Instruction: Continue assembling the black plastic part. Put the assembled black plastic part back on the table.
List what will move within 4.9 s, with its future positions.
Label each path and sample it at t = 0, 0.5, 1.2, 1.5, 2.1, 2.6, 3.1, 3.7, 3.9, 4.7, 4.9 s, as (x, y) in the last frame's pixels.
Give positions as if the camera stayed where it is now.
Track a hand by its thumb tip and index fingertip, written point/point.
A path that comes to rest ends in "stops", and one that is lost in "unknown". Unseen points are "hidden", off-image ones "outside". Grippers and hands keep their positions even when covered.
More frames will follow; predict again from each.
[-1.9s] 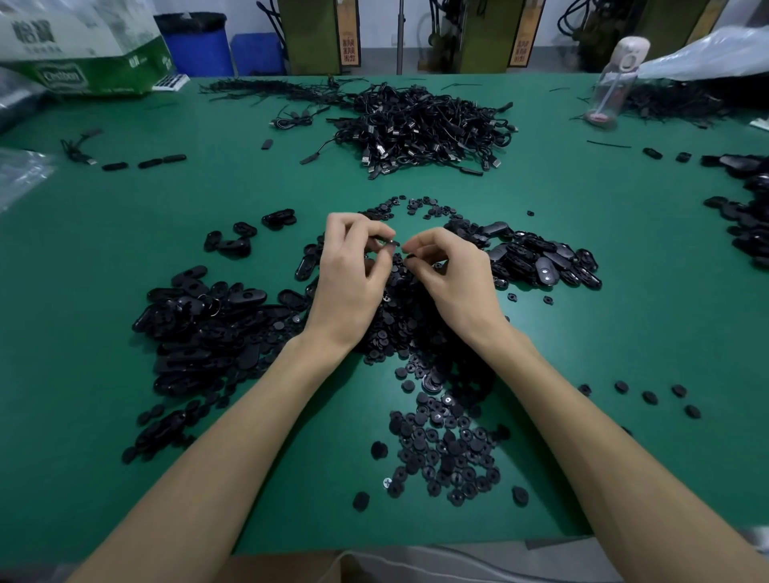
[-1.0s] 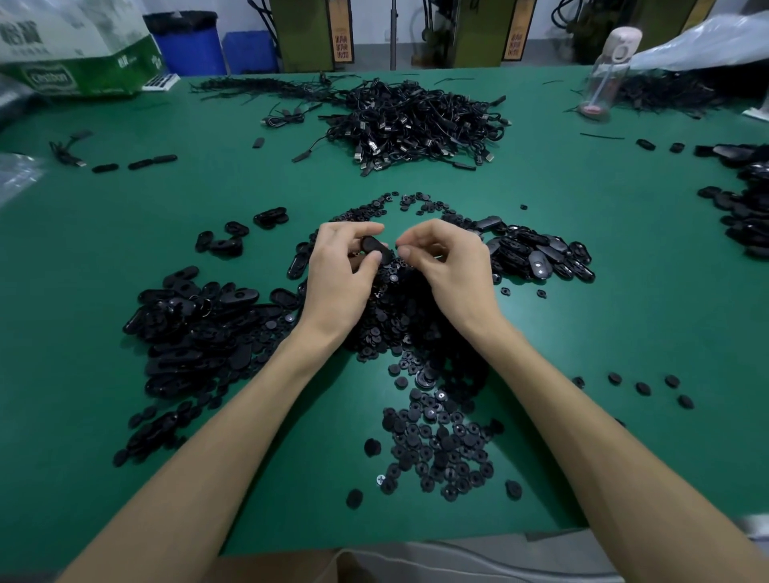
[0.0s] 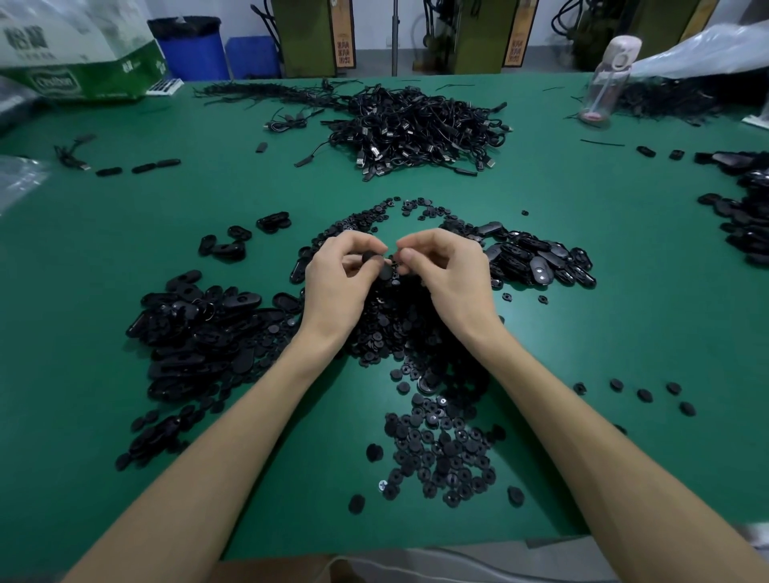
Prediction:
black oval plastic shell: (380, 264) (363, 252) (386, 245) (392, 246) (396, 242) (399, 240) (388, 248) (393, 247) (474, 215) hidden hidden
black oval plastic shell: hidden hidden hidden hidden hidden hidden hidden hidden hidden (371, 252) (346, 244)
left hand: (379, 262)/(383, 252) (367, 252)/(365, 240) (377, 255)/(381, 241) (384, 256)/(385, 241) (391, 257)/(392, 243) (390, 249)/(389, 240) (384, 260)/(385, 248) (383, 247)/(389, 240) (306, 245)/(306, 225) (387, 255)/(386, 244) (360, 239)/(379, 248)
right hand: (406, 254)/(402, 248) (417, 247)/(410, 243) (407, 250)/(404, 247) (408, 254)/(405, 250) (410, 250)/(411, 252) (410, 238)/(404, 229) (400, 249)/(398, 244) (408, 240)/(398, 238) (487, 209)/(486, 196) (394, 271)/(397, 267) (404, 250)/(403, 254)

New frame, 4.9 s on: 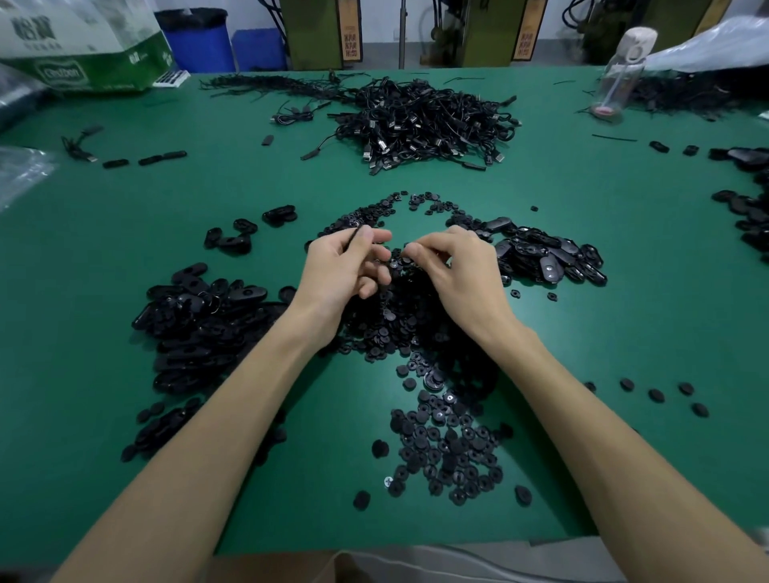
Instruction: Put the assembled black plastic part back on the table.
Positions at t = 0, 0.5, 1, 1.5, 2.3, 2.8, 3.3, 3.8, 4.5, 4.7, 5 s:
black oval plastic shell: (353, 238) (384, 242) (388, 236) (384, 231) (408, 233) (410, 233) (394, 238) (405, 236) (397, 246) (405, 241) (406, 236)
small black round button: (406, 249) (408, 235) (417, 227) (408, 233) hidden hidden hidden hidden hidden hidden hidden
left hand: (367, 233)/(386, 242) (385, 226)/(399, 228) (378, 234)/(382, 230) (371, 231)/(378, 232) (399, 239)/(398, 233) (403, 243)/(404, 236) (387, 242)/(394, 247) (395, 241)/(393, 237) (393, 252)/(398, 248) (398, 246)/(402, 245) (391, 236)/(393, 232)
right hand: (412, 244)/(410, 249) (414, 243)/(413, 236) (424, 228)/(421, 231) (415, 236)/(415, 234) (417, 234)/(419, 237) (420, 233)/(425, 241) (406, 251)/(398, 250) (417, 238)/(411, 231) (410, 249)/(399, 228) (420, 244)/(405, 232) (429, 233)/(415, 225)

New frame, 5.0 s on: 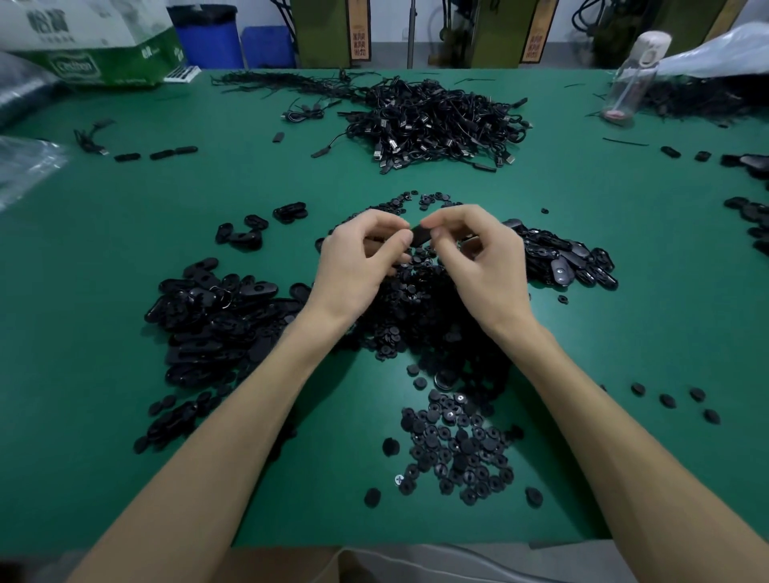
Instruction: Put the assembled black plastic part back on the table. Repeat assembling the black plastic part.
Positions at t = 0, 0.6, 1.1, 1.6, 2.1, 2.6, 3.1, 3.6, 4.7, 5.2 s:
black oval plastic shell: (419, 236) (510, 226) hidden hidden hidden hidden hidden hidden hidden hidden
black oval plastic shell: hidden hidden (395, 234) (402, 248) (406, 242) (406, 242) (390, 240) (403, 246) (416, 249) (415, 247)
left hand: (404, 236)/(406, 232) (251, 283)/(244, 277) (397, 235)/(403, 228) (403, 249)/(409, 235) (406, 253)/(412, 241) (403, 258)/(411, 239) (406, 252)/(408, 220) (394, 232)/(409, 237) (413, 258)/(416, 244) (414, 259)/(412, 244)
right hand: (443, 233)/(428, 225) (505, 228)/(509, 212) (404, 280)/(413, 270) (423, 247)/(417, 250) (432, 246)/(422, 235) (428, 238)/(424, 242) (428, 245)/(419, 239) (428, 248)/(422, 245) (432, 246)/(434, 237) (431, 249)/(431, 242)

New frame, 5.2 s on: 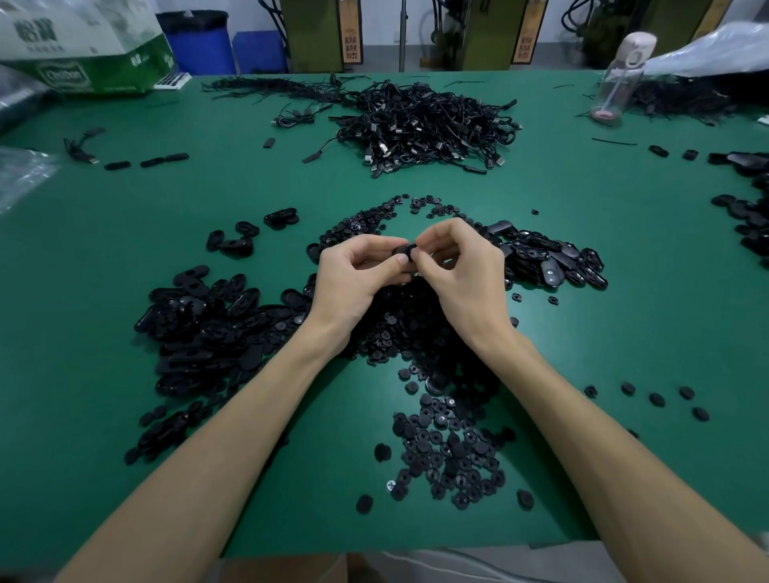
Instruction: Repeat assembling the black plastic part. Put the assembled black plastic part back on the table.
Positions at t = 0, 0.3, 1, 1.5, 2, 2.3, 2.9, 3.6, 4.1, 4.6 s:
black oval plastic shell: (405, 251) (404, 250) (409, 254) (395, 257) (412, 239) (510, 229) hidden hidden hidden hidden
black oval plastic shell: hidden hidden hidden hidden hidden hidden hidden hidden (359, 252) (390, 255)
left hand: (404, 263)/(402, 248) (404, 262)/(403, 249) (405, 263)/(405, 253) (396, 265)/(401, 254) (386, 246)/(388, 235) (313, 265)/(275, 285) (311, 259)/(308, 268) (334, 270)/(306, 286) (373, 263)/(368, 247) (394, 260)/(384, 252)
right hand: (421, 253)/(421, 246) (418, 254)/(418, 248) (411, 257)/(420, 253) (408, 260)/(409, 257) (428, 237)/(430, 231) (519, 225)/(518, 219) (386, 288)/(400, 265) (412, 260)/(410, 260) (413, 259)/(406, 259) (420, 249)/(418, 240)

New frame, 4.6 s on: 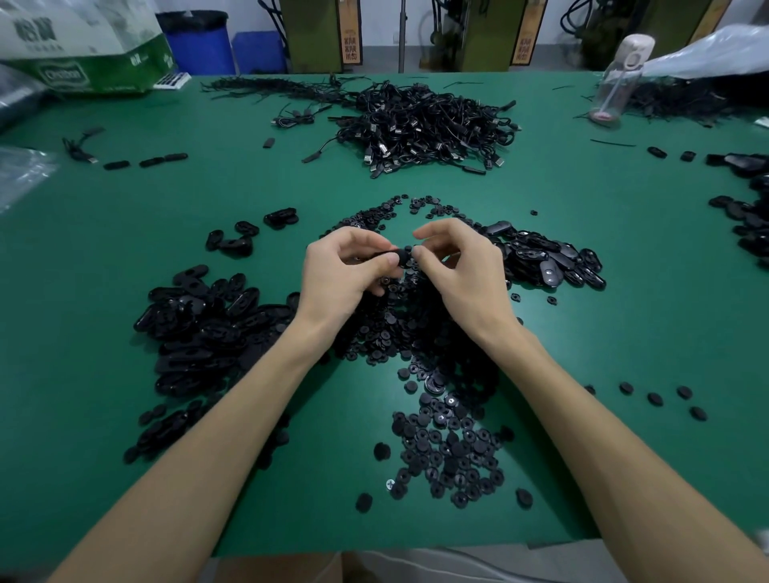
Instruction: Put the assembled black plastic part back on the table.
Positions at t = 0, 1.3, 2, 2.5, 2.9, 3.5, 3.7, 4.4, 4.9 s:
black oval plastic shell: (389, 255) (393, 248) (397, 243) (399, 245) (392, 246) (399, 246) (399, 247) (405, 254) (394, 253)
left hand: (394, 260)/(384, 252) (387, 250)/(386, 241) (386, 247)/(386, 240) (400, 263)/(408, 227) (389, 247)/(377, 236) (390, 249)/(382, 251) (392, 250)/(384, 252) (398, 267)/(398, 255) (391, 264)/(395, 252)
right hand: (420, 249)/(417, 240) (412, 248)/(412, 244) (420, 246)/(417, 241) (414, 247)/(410, 240) (414, 243)/(413, 237) (416, 247)/(413, 242) (412, 250)/(409, 244) (404, 261)/(408, 249) (407, 258)/(403, 249)

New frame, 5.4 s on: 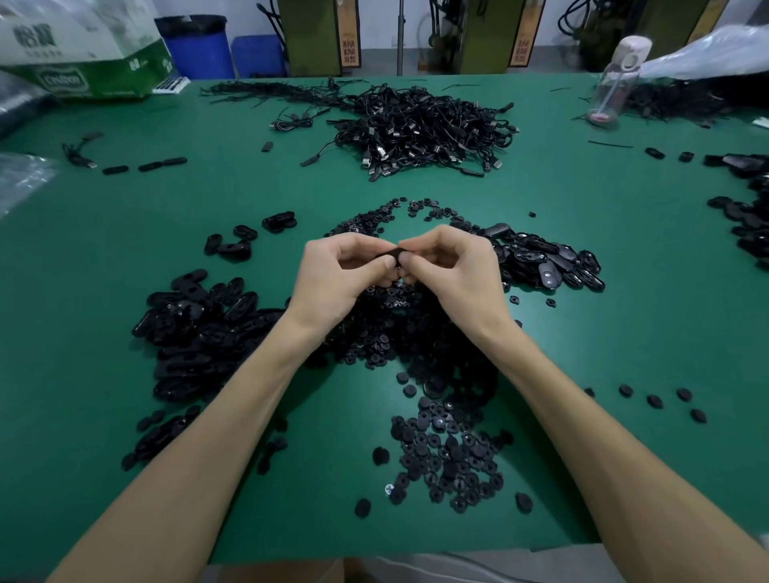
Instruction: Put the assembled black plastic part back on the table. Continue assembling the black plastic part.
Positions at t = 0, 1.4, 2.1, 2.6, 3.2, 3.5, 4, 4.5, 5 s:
black oval plastic shell: hidden hidden hidden hidden (377, 258) (382, 254) (332, 235) hidden hidden
left hand: (388, 266)/(387, 254) (324, 232)/(308, 238) (321, 243)/(326, 233) (314, 239)/(315, 233) (371, 263)/(380, 247) (377, 254)/(387, 250) (327, 240)/(342, 233) (316, 258)/(302, 261) (307, 302)/(280, 296)
right hand: (407, 259)/(406, 252) (404, 273)/(403, 280) (405, 278)/(408, 266) (406, 279)/(404, 276) (415, 263)/(410, 255) (423, 254)/(412, 244) (418, 256)/(409, 252) (416, 266)/(409, 264) (412, 271)/(406, 267)

